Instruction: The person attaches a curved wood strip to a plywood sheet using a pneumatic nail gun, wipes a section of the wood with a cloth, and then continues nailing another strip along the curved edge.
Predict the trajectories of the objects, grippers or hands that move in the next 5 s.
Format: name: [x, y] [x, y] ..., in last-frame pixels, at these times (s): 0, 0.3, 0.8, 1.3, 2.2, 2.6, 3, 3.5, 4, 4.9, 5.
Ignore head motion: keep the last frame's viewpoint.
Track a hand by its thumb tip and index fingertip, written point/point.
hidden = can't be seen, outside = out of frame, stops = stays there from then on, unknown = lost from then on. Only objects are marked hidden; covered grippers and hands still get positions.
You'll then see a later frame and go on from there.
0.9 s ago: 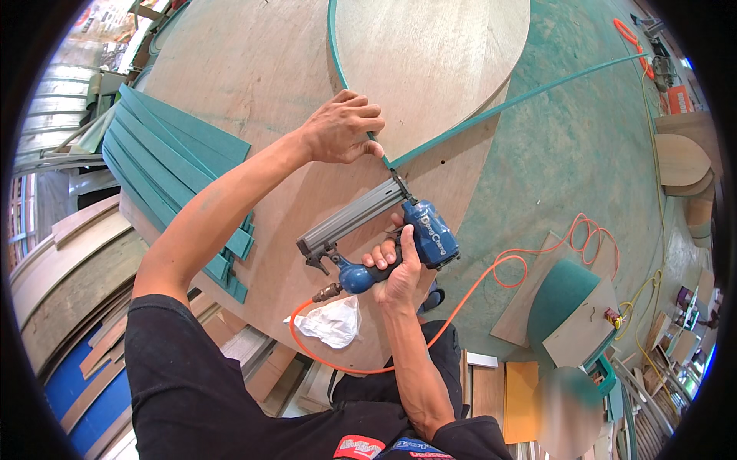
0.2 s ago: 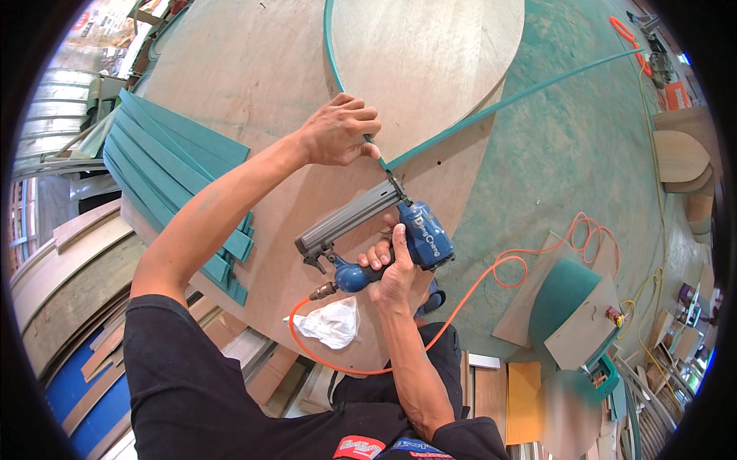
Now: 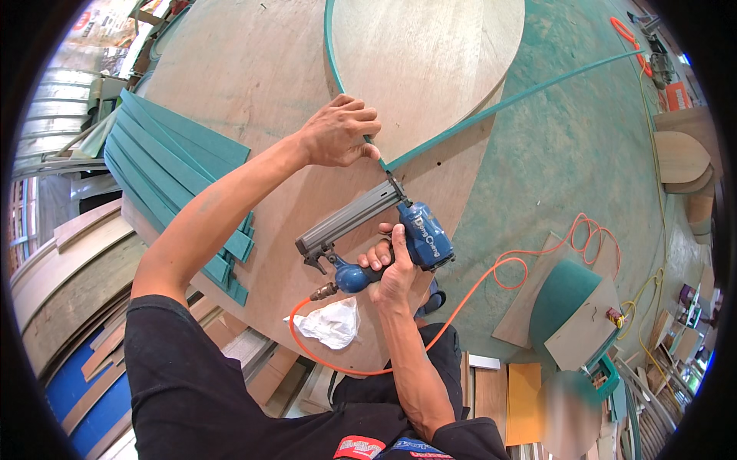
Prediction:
blue pneumatic nail gun: [387, 235] [388, 235] [389, 239] [488, 274] [554, 299] [594, 264] [606, 208] [596, 179] [559, 166] [475, 169] [475, 168]
long teal wood strip: [504, 103] [504, 103] [504, 103] [504, 103] [504, 103] [543, 83] [529, 71] [530, 61] [511, 50] [497, 63] [498, 63]
left hand: [379, 162]/[363, 139] [379, 161]/[363, 138] [371, 154]/[360, 133] [376, 152]/[361, 132] [385, 193]/[387, 177] [493, 125]/[478, 96] [477, 105]/[472, 78] [480, 103]/[472, 85] [475, 87]/[468, 72] [478, 83]/[464, 70] [479, 82]/[464, 69]
right hand: [402, 227]/[383, 226] [402, 227]/[386, 233] [414, 231]/[392, 227] [523, 268]/[504, 261] [584, 296]/[568, 295] [617, 262]/[605, 256] [624, 199]/[608, 194] [605, 171]/[588, 167] [567, 160]/[548, 158] [479, 156]/[461, 163] [479, 156]/[462, 163]

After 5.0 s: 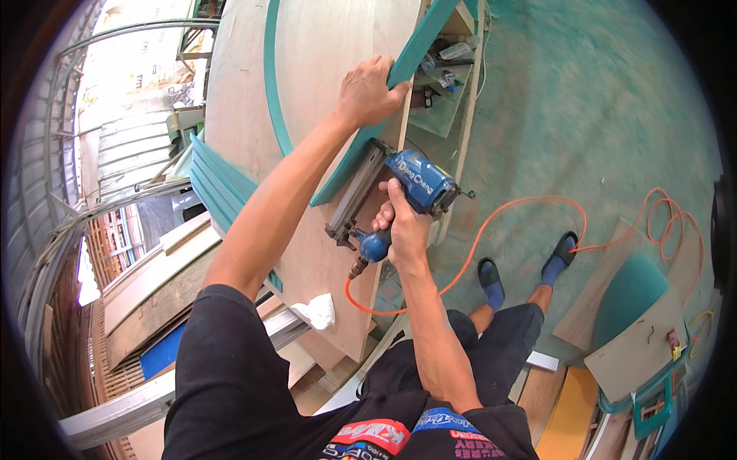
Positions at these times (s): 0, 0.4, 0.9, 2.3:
blue pneumatic nail gun: [395, 193] [393, 193] [391, 201] [527, 137]
long teal wood strip: [413, 53] [419, 49] [417, 51] [456, 8]
right hand: [392, 182]/[383, 189] [388, 181]/[381, 189] [386, 186]/[381, 196] [531, 122]/[514, 125]

